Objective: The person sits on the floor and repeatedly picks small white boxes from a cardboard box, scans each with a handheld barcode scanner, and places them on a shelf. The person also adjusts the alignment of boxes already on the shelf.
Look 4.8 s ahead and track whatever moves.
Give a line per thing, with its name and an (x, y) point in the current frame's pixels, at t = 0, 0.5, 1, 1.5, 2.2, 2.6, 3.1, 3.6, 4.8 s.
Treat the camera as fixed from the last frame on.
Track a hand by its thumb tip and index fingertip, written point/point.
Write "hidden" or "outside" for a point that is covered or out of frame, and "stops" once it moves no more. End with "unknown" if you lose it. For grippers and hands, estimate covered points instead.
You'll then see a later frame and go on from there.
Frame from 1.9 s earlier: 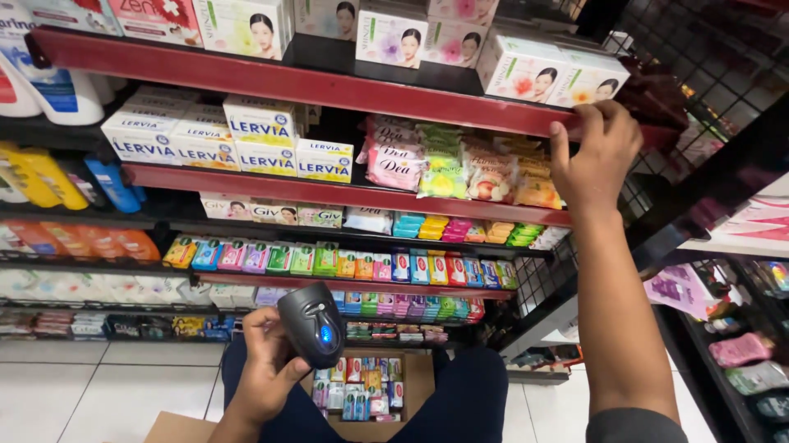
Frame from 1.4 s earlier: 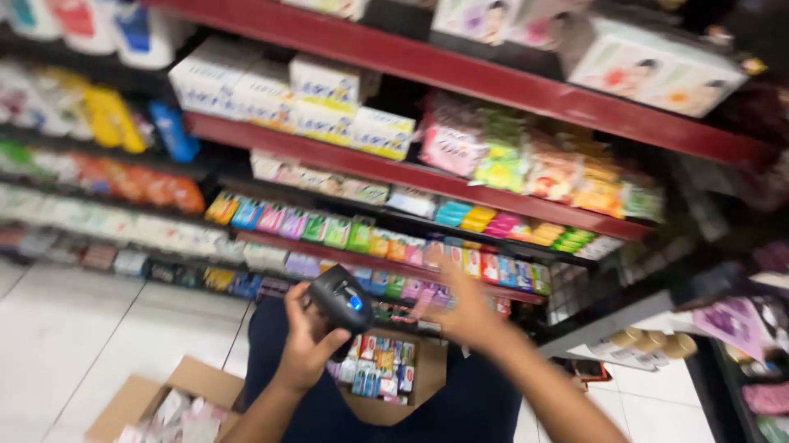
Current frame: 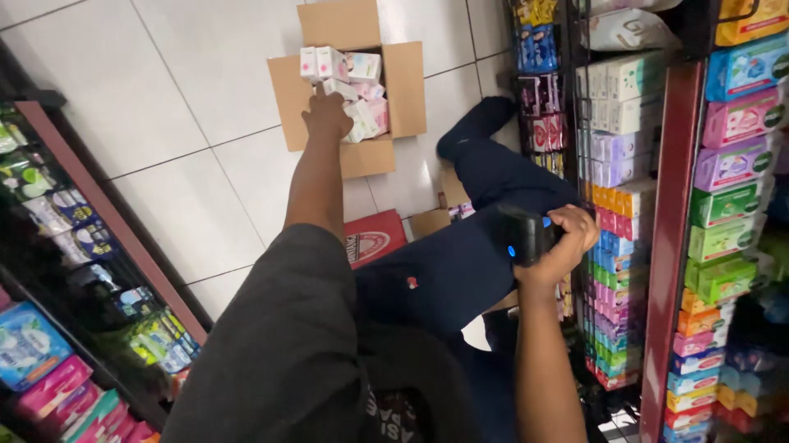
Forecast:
black handheld barcode scanner: (523, 235) (515, 223) (585, 299) (537, 299) (551, 306) (553, 311) (555, 304) (579, 326) outside
white soap box with pink flower: (338, 90) (326, 99) (557, 110) (565, 228) (575, 230) (580, 236) (576, 256) (587, 302) hidden
left hand: (344, 120)/(342, 102) (339, 132)/(336, 118) (532, 133)/(535, 78) (565, 231)/(561, 212) (568, 237)/(567, 211) (572, 242)/(572, 217) (562, 260)/(574, 239) (571, 293)/(599, 282) unknown
right hand: (532, 221)/(552, 216) (525, 213)/(549, 208) (557, 287)/(584, 275) (518, 310)/(541, 300) (529, 314)/(556, 304) (530, 314)/(555, 307) (535, 311)/(558, 309) (558, 325)/(583, 325) outside

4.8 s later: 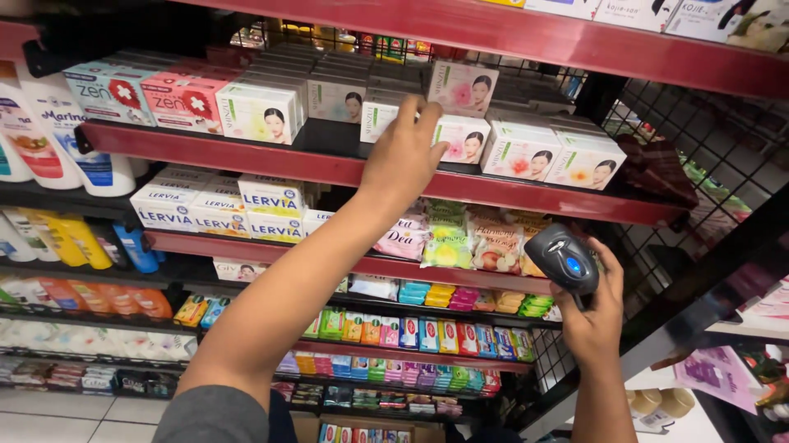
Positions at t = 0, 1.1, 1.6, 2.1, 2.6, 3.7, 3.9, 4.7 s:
black handheld barcode scanner: (562, 258) (562, 259) (560, 260) (562, 259) (562, 264) outside outside outside
left hand: (446, 147)/(437, 112) (432, 129)/(430, 114) (453, 150)/(456, 117) (445, 134)/(453, 114) (445, 129)/(444, 113) outside outside outside
right hand: (553, 281)/(569, 258) (554, 284)/(568, 260) (552, 285)/(567, 261) (553, 284)/(567, 261) (554, 289)/(567, 265) outside outside outside

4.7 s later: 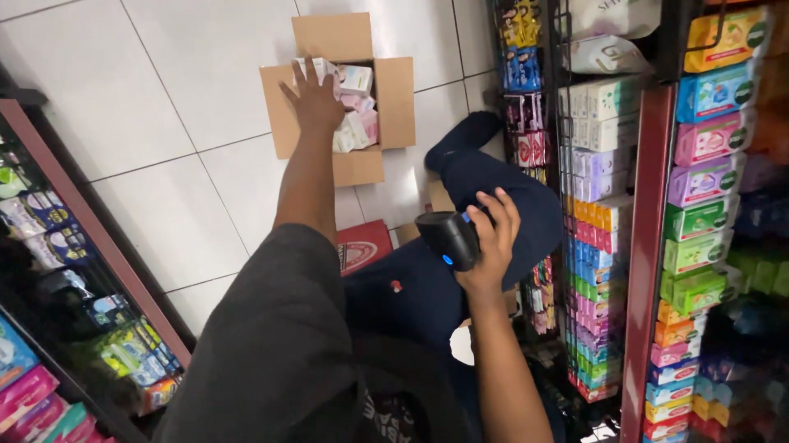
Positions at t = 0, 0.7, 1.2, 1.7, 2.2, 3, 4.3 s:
black handheld barcode scanner: (449, 239) (448, 243) (442, 244) (443, 229) (601, 303) (537, 303) (504, 311)
white soap box with pink flower: (322, 69) (320, 69) (306, 77) (326, 91) (593, 215) (509, 266) (517, 251)
left hand: (344, 108)/(329, 79) (307, 89)/(304, 86) (316, 110)/(308, 106) (344, 136)/(343, 102) (502, 248)/(543, 239) (513, 271)/(523, 252) (548, 240)/(526, 238)
right hand: (454, 224)/(470, 207) (451, 230)/(471, 209) (451, 233)/(467, 211) (454, 224)/(470, 200) (573, 322)/(597, 264) (520, 309)/(516, 295) (499, 326)/(518, 317)

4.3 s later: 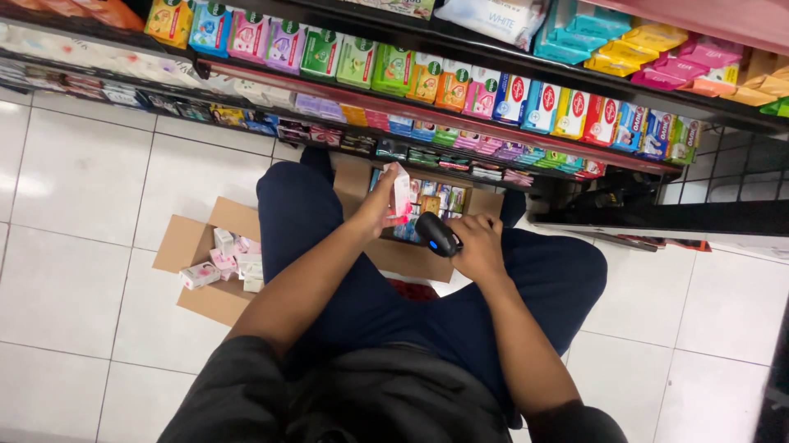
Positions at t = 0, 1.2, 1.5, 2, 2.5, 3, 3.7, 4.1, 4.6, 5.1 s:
black handheld barcode scanner: (436, 234) (462, 230) (654, 200) outside outside outside outside outside outside outside
white soap box with pink flower: (399, 194) (411, 184) (441, 137) hidden hidden hidden hidden hidden hidden hidden
left hand: (392, 167)/(403, 177) (419, 192)/(395, 167) (425, 155)/(405, 81) unknown
right hand: (453, 244)/(447, 224) (457, 245)/(465, 221) (595, 204)/(662, 175) outside outside outside outside outside outside outside

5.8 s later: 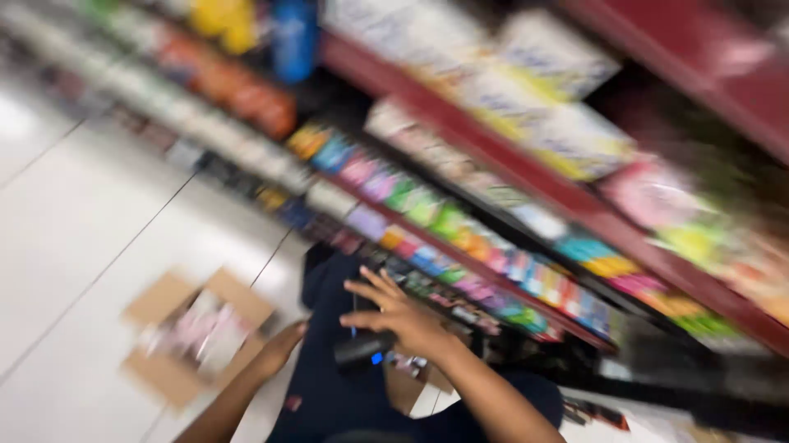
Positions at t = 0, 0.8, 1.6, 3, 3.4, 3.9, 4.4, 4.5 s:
black handheld barcode scanner: (362, 351) (290, 337) (350, 299) (426, 342) (427, 342) (437, 338) (398, 358) (398, 356)
white soap box with pink flower: (153, 341) (123, 331) (226, 287) (428, 293) (428, 294) (431, 296) (459, 303) (460, 307)
left hand: (306, 333)/(304, 320) (177, 331)/(158, 329) (249, 295)/(231, 295) (380, 282)/(391, 290) (379, 282)/(390, 290) (384, 285)/(391, 293) (399, 297)/(392, 303) (401, 299)/(394, 305)
right hand: (373, 338)/(345, 325) (288, 324)/(280, 308) (329, 317)/(328, 293) (423, 356)/(431, 337) (423, 356)/(432, 338) (431, 351)/(439, 335) (411, 371)/(406, 344) (411, 370)/(406, 343)

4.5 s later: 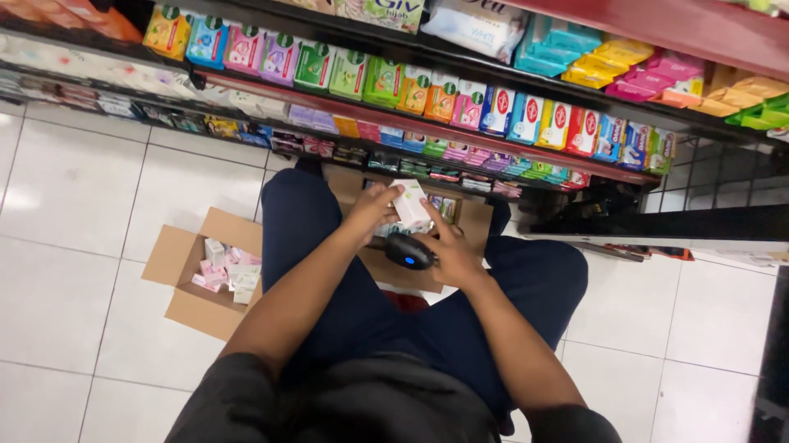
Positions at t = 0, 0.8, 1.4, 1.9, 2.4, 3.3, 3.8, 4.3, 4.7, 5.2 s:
black handheld barcode scanner: (409, 251) (755, 252) outside outside outside outside outside outside outside outside
white soap box with pink flower: (411, 204) outside hidden hidden hidden hidden hidden hidden hidden hidden
left hand: (399, 187)/(397, 194) (664, 85)/outside unknown
right hand: (430, 260)/(413, 236) (717, 251)/outside outside outside outside outside outside outside outside outside

